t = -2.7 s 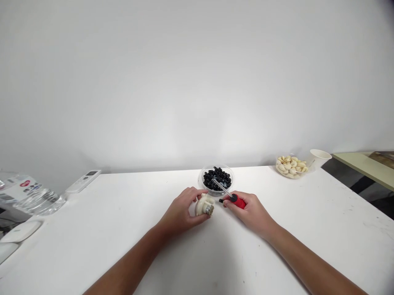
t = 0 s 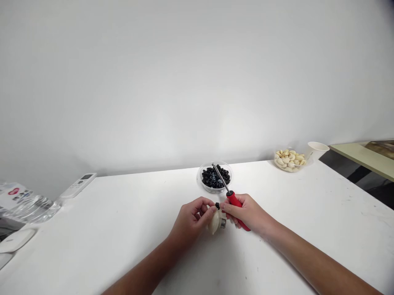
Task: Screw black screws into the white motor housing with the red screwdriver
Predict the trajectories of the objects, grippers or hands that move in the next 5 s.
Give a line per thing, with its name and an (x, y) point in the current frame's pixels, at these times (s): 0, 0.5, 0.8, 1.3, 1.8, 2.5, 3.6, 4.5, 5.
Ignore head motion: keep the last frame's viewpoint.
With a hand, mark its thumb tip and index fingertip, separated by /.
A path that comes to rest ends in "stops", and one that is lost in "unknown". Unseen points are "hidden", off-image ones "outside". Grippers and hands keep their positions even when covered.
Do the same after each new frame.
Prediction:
white motor housing: (217, 221) (216, 225) (205, 210) (194, 199) (193, 203) (194, 203) (194, 204) (196, 201) (195, 199)
small black screw: (217, 205) (217, 206) (203, 194) (192, 186) stops
left hand: (216, 208)/(215, 211) (217, 210)/(216, 211) (203, 196)/(203, 199) (192, 187)/(192, 191) (195, 190)/(193, 194) (193, 190)/(193, 193) (194, 191)/(193, 195) (194, 191)/(195, 193) (192, 189)/(192, 191)
right hand: (219, 204)/(227, 213) (219, 205)/(227, 214) (232, 209)/(233, 202) (237, 202)/(240, 197) (240, 203)/(238, 199) (241, 203)/(239, 199) (240, 209)/(244, 202) (245, 194)/(246, 196) (251, 199)/(252, 194)

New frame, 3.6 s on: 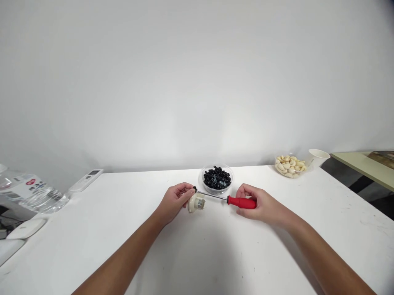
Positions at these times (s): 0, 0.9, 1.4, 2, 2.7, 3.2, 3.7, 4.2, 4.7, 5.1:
red screwdriver: (233, 201) (235, 193) (233, 193) (232, 194) (235, 195) (234, 193) (232, 192) stops
left hand: (195, 190)/(195, 194) (196, 190)/(196, 192) (194, 188)/(194, 190) (194, 188)/(195, 191) (196, 189)/(197, 193) (202, 211)/(202, 200) (196, 209)/(200, 193) stops
right hand: (240, 210)/(244, 204) (245, 196)/(246, 198) (251, 201)/(251, 196) (243, 198)/(248, 196) (244, 197)/(250, 198) (244, 198)/(248, 195) (243, 196)/(248, 198) (243, 200)/(246, 196) (242, 194)/(254, 204) (242, 199)/(243, 194)

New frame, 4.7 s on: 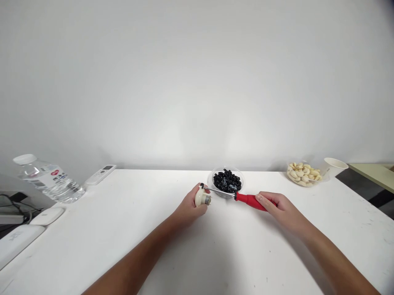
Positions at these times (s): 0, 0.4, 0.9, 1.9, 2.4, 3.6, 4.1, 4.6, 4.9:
red screwdriver: (241, 197) (242, 195) (243, 200) (240, 202) (242, 203) (243, 207) (241, 202) (244, 206) (244, 213)
right hand: (255, 197)/(267, 209) (255, 203)/(255, 198) (253, 195)/(261, 212) (245, 201)/(256, 210) (246, 209)/(255, 210) (243, 210)/(249, 211) (246, 208)/(248, 205) (245, 212)/(250, 212) (243, 218)/(249, 222)

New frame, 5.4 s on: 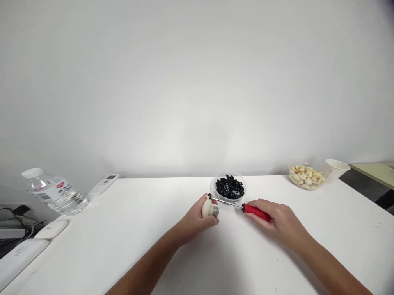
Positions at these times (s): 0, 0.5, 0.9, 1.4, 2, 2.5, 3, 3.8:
white motor housing: (209, 209) (207, 208) (207, 212) (206, 207) (207, 206) (214, 210) (229, 227) (228, 221)
red screwdriver: (247, 209) (248, 215) (252, 226) (249, 221) (247, 214) (244, 213) (252, 220) (254, 208)
small black screw: (209, 196) (209, 197) (210, 201) (208, 197) (209, 196) (218, 202) (224, 206) (234, 213)
left hand: (218, 219)/(216, 209) (219, 206)/(215, 212) (219, 213)/(214, 210) (217, 207)/(214, 203) (218, 207)/(216, 205) (222, 220)/(217, 195) (234, 238)/(236, 214) (239, 231)/(237, 212)
right hand: (249, 215)/(249, 215) (246, 218)/(250, 226) (249, 218)/(257, 243) (248, 217)/(250, 236) (246, 218)/(249, 222) (249, 217)/(248, 214) (238, 226)/(238, 221) (244, 208)/(249, 214)

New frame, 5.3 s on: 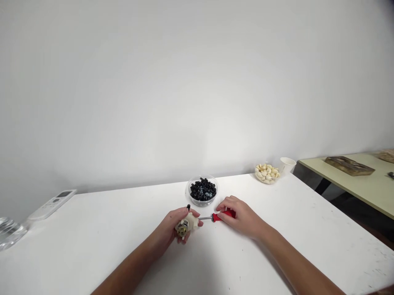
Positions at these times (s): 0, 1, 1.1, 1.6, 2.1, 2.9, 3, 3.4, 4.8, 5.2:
white motor housing: (186, 225) (188, 225) (186, 220) (172, 211) (172, 209) (169, 208) (170, 207) (170, 206) (173, 209) (173, 208)
red screwdriver: (218, 217) (221, 215) (221, 213) (223, 208) stops
small black screw: (188, 207) (194, 207) (189, 203) (174, 194) (171, 193) hidden hidden hidden hidden hidden
left hand: (188, 208)/(198, 216) (188, 206)/(196, 216) (184, 204)/(193, 211) (172, 199)/(180, 202) (175, 200)/(179, 203) (174, 203)/(177, 201) (176, 206)/(177, 201) (180, 206)/(174, 200) (182, 209)/(179, 203) (182, 209)/(179, 202)
right hand: (221, 214)/(218, 216) (226, 214)/(229, 218) (227, 211)/(230, 216) (229, 199)/(233, 208) (229, 198)/(231, 205) (212, 194)/(204, 193) (212, 195)/(205, 193) (210, 195)/(206, 195) (213, 198)/(209, 200) (213, 197)/(211, 198)

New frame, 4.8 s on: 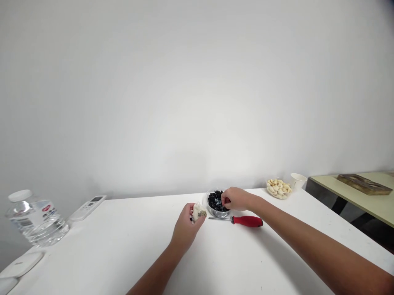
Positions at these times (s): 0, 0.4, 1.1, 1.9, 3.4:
white motor housing: (198, 212) (198, 212) (196, 211) (198, 210) (229, 217)
left hand: (204, 215)/(200, 210) (203, 215)/(199, 209) (198, 208)/(192, 196) (228, 203)/(230, 205) (222, 223)/(220, 204)
right hand: (230, 207)/(226, 209) (230, 206)/(228, 207) (222, 192)/(222, 193) (246, 196)/(252, 204) (231, 237)/(224, 211)

